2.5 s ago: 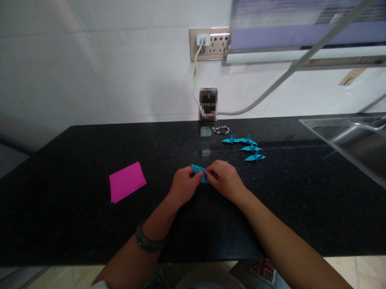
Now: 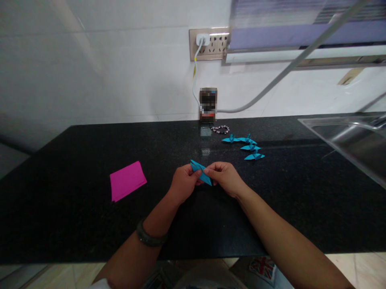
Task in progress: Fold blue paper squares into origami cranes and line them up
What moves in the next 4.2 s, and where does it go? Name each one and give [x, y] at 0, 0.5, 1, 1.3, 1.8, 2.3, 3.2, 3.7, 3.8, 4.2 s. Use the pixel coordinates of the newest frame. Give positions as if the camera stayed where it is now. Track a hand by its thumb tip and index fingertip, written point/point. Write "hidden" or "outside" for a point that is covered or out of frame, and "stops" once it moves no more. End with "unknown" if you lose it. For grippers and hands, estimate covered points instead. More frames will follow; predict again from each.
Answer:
left hand: [203, 171]/[204, 172] [202, 170]/[203, 172] [207, 172]/[206, 172] [204, 169]/[202, 172] [201, 166]/[200, 171] [197, 163]/[196, 167] [206, 171]/[208, 174] [202, 167]/[203, 164] [204, 169]/[205, 167] [204, 170]/[206, 169]
right hand: [205, 170]/[206, 174] [204, 170]/[206, 174] [207, 170]/[207, 173] [206, 172]/[206, 176] [204, 171]/[206, 176] [208, 167]/[205, 172] [213, 166]/[211, 153] [207, 169]/[208, 170] stops

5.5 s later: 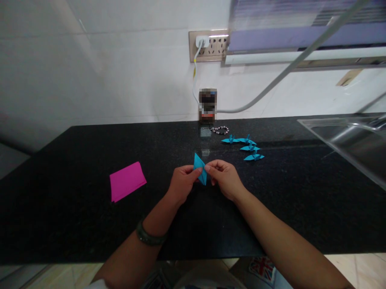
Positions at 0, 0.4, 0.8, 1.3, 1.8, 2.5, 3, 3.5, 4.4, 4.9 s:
left hand: [203, 169]/[206, 171] [203, 169]/[206, 171] [203, 167]/[208, 171] [203, 167]/[206, 168] [203, 169]/[202, 172] [196, 163]/[196, 169] [196, 163]/[195, 162] [199, 165]/[201, 168] [200, 166]/[202, 168] [203, 168]/[203, 171]
right hand: [206, 167]/[206, 169] [206, 167]/[204, 170] [206, 166]/[206, 168] [207, 166]/[206, 169] [203, 172]/[205, 178] [201, 174]/[199, 176] [206, 171]/[204, 171] [209, 171]/[204, 166] [207, 170]/[203, 169] [207, 170]/[205, 171]

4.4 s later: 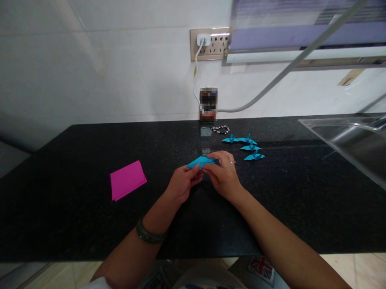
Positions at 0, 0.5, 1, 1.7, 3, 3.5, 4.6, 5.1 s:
partly folded blue origami paper: [201, 162] [201, 163] [203, 160] [208, 163] [206, 164] [205, 164] [208, 169] [207, 170]

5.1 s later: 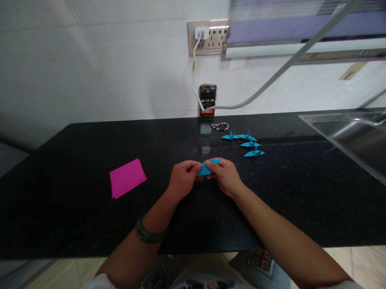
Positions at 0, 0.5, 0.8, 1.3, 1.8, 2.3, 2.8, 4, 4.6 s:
right hand: [207, 163]/[205, 164] [208, 163]/[206, 163] [208, 163]/[206, 164] [206, 165]/[204, 166] [208, 161]/[205, 166] [208, 165]/[206, 161] [205, 176]/[200, 174] [207, 171]/[205, 169] [209, 166]/[205, 164]

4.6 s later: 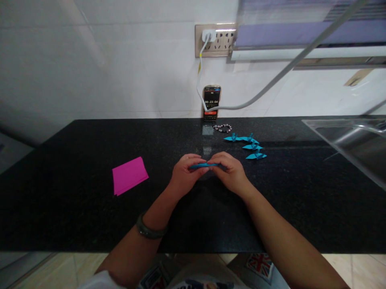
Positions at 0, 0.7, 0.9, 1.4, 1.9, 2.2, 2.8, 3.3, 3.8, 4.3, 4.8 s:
partly folded blue origami paper: [204, 165] [207, 166] [207, 166] [206, 170] [201, 170] [206, 161] stops
left hand: [207, 168]/[206, 163] [205, 168]/[208, 166] [205, 168]/[207, 166] [205, 169]/[206, 170] [201, 163]/[199, 163] [204, 164]/[203, 161] [206, 166]/[207, 167] [207, 166]/[207, 166] [206, 168]/[207, 164] [205, 169]/[211, 164] [203, 168]/[209, 165]

